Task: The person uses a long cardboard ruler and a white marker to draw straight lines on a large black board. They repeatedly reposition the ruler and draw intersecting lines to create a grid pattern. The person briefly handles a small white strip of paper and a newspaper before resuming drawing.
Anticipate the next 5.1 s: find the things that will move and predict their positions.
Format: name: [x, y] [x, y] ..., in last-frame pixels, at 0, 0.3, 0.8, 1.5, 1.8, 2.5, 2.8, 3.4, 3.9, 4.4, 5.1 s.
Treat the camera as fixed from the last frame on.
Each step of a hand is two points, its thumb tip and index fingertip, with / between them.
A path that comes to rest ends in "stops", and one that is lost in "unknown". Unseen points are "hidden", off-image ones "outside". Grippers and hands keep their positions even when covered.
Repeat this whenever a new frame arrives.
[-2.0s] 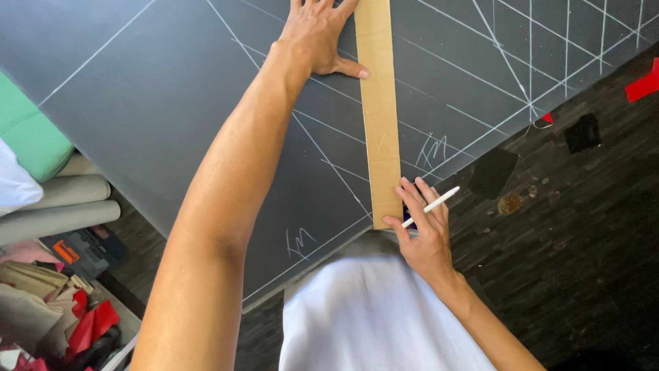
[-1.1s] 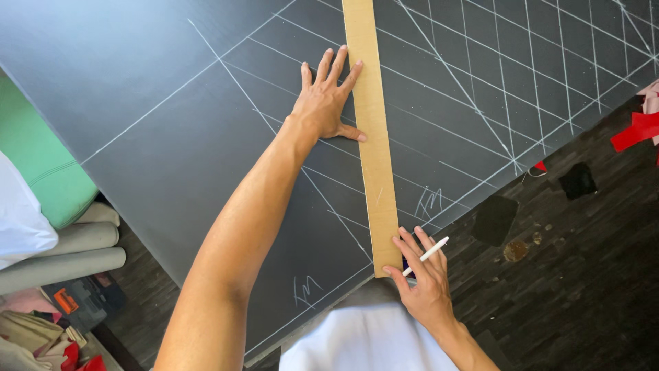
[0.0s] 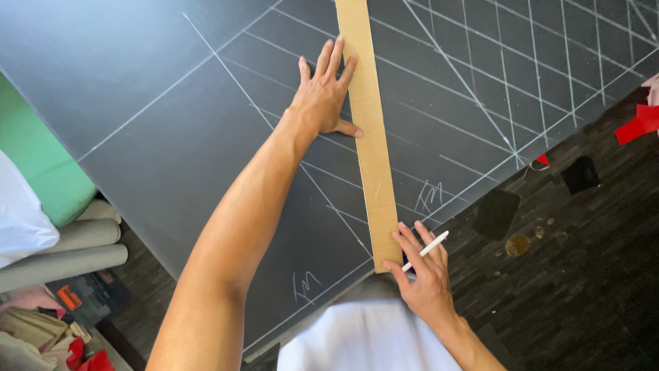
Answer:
long cardboard ruler: [369, 115] [372, 147] [373, 149] [373, 103] [372, 104] [374, 95] [374, 93] [381, 100] [395, 127] [394, 121] [395, 131]
white marker pencil: [426, 250] [423, 250] [423, 249] [454, 188] [417, 129] [403, 104] [389, 35] [401, 39] [437, 267] [386, 221] [454, 232]
left hand: [357, 144]/[351, 54] [358, 147]/[346, 67] [358, 155]/[355, 59] [362, 150]/[363, 42] [358, 153]/[366, 46] [363, 159]/[366, 53] [363, 156]/[368, 54] [366, 151]/[374, 51] [376, 148]/[381, 54] [378, 148]/[378, 55] [374, 148]/[382, 67]
right hand: [387, 263]/[396, 232] [382, 264]/[392, 233] [382, 262]/[392, 231] [461, 180]/[451, 155] [417, 122]/[410, 106] [398, 107]/[394, 88] [388, 37]/[385, 21] [399, 39]/[393, 34] [429, 275]/[426, 249] [381, 227]/[381, 201] [446, 240]/[445, 226]

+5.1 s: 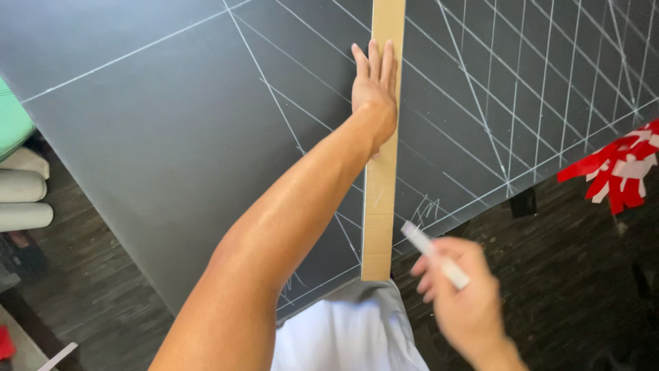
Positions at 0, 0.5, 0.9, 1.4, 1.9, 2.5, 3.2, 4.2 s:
long cardboard ruler: [386, 144] [347, 85] [349, 65] [352, 90] [356, 107] [396, 144] [415, 126] [410, 115]
white marker pencil: [435, 255] [333, 122] [328, 139] outside [384, 60] [425, 201] [432, 211] [425, 216]
left hand: [363, 158]/[383, 77] [342, 141]/[373, 77] [331, 146]/[362, 81] [330, 147]/[360, 88] [349, 130]/[366, 81] [385, 135]/[407, 45] [398, 135]/[416, 33] [387, 128]/[413, 25]
right hand: [426, 262]/[427, 247] [339, 115]/[330, 114] [334, 127]/[327, 131] outside outside/[402, 6] [405, 239]/[420, 213] [389, 248]/[424, 219] [386, 246]/[419, 217]

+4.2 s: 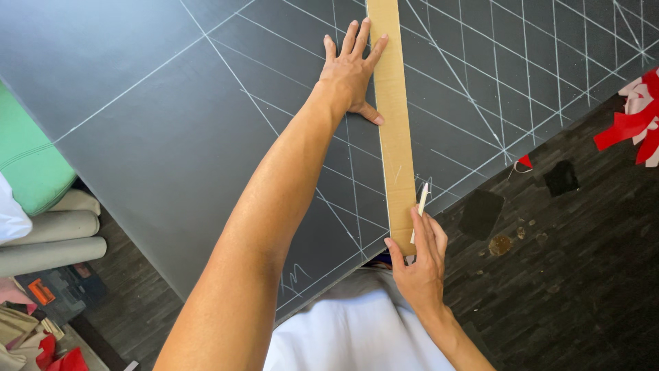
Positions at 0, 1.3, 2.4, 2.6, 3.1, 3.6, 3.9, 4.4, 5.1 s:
long cardboard ruler: [392, 115] [383, 113] [378, 91] [383, 101] [393, 85] [400, 96] [398, 97] [397, 95] [400, 102]
white marker pencil: [420, 209] [414, 173] [406, 267] [420, 227] [427, 195] [432, 196] stops
left hand: [375, 131]/[383, 34] [369, 139]/[368, 49] [362, 140]/[361, 66] [370, 143]/[372, 47] [386, 142]/[383, 56] [389, 143]/[385, 56] [389, 142]/[384, 55] [390, 142]/[381, 55] [392, 154]/[380, 59]
right hand: [388, 243]/[414, 210] [417, 190]/[418, 169] [424, 270]/[423, 247] [415, 254]/[419, 235] [388, 227]/[421, 192] [394, 229]/[425, 194] stops

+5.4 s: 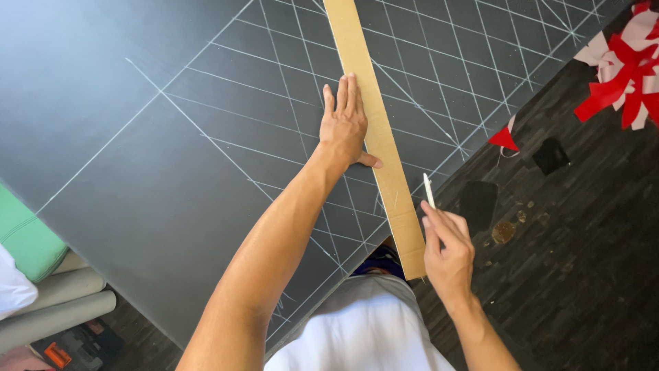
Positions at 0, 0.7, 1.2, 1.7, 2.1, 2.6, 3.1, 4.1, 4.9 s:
long cardboard ruler: [379, 132] [376, 123] [380, 128] [373, 113] [370, 107] [373, 112] [378, 118] [376, 128] [389, 116]
white marker pencil: [429, 194] [386, 100] [422, 215] [432, 198] [435, 194] [435, 200] [436, 199] [419, 173] [454, 202]
left hand: [375, 174]/[351, 89] [372, 179]/[361, 89] [373, 173]/[363, 82] [382, 169]/[354, 84] [385, 165]/[356, 98] [386, 169]/[357, 99] [387, 170]/[360, 99] [382, 171]/[353, 100] [395, 160]/[372, 90]
right hand: [421, 223]/[425, 201] [398, 112]/[391, 101] [439, 229]/[429, 214] [396, 242]/[425, 208] [401, 232]/[422, 197] [401, 236]/[424, 200] [400, 236]/[424, 200] [428, 188]/[422, 170] [429, 227]/[450, 206]

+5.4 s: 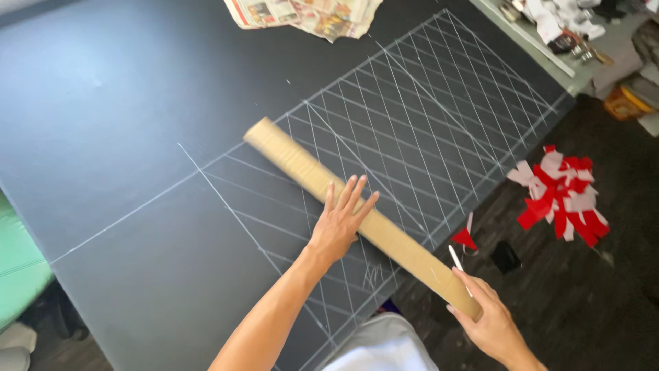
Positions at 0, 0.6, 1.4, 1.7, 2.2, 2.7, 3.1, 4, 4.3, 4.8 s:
long cardboard ruler: [364, 218] [301, 227] [290, 227] [288, 225] [285, 235] [287, 240] [286, 238] [284, 226] [283, 225] [287, 232]
white marker pencil: [457, 263] [347, 112] [282, 101] [278, 103] [273, 107] [273, 103] [276, 101] [283, 103] [286, 103] [279, 103]
left hand: [344, 239]/[372, 195] [303, 258]/[278, 239] [308, 266]/[286, 258] [312, 266]/[288, 260] [332, 258]/[301, 255] [332, 247]/[298, 248] [330, 248]/[297, 247] stops
right hand: [451, 307]/[456, 269] [367, 153]/[351, 123] [288, 141]/[283, 112] [285, 141]/[280, 113] [281, 143]/[275, 116] [284, 134]/[274, 112] [282, 130]/[274, 108] [289, 120]/[278, 104] stops

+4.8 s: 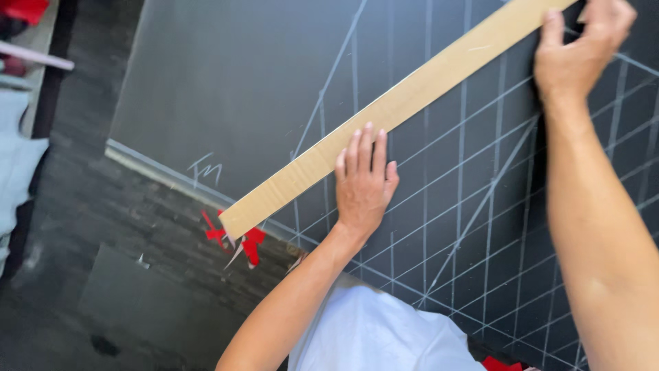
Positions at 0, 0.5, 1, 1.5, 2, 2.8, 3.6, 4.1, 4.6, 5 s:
long cardboard ruler: [389, 111] [386, 116] [389, 123] [411, 119] [403, 124] [382, 126] [378, 130] [374, 129] [370, 129] [470, 136]
white marker pencil: outside outside outside outside outside [376, 99] outside [370, 75] [334, 130] [540, 220]
left hand: [390, 163]/[380, 131] [385, 168]/[382, 133] [414, 155]/[402, 121] [442, 161]/[419, 115] [446, 160]/[424, 112] [449, 149]/[407, 117] [444, 152]/[425, 102] [425, 144]/[423, 97] [459, 134]/[439, 86] [544, 213]/[544, 189]
right hand: [552, 30]/outside [528, 26]/outside [530, 37]/[571, 1] [527, 45]/[570, 10] [564, 16]/outside [376, 96]/[372, 96] outside [392, 103]/[391, 95] [347, 145]/[342, 129] [541, 247]/[537, 235]

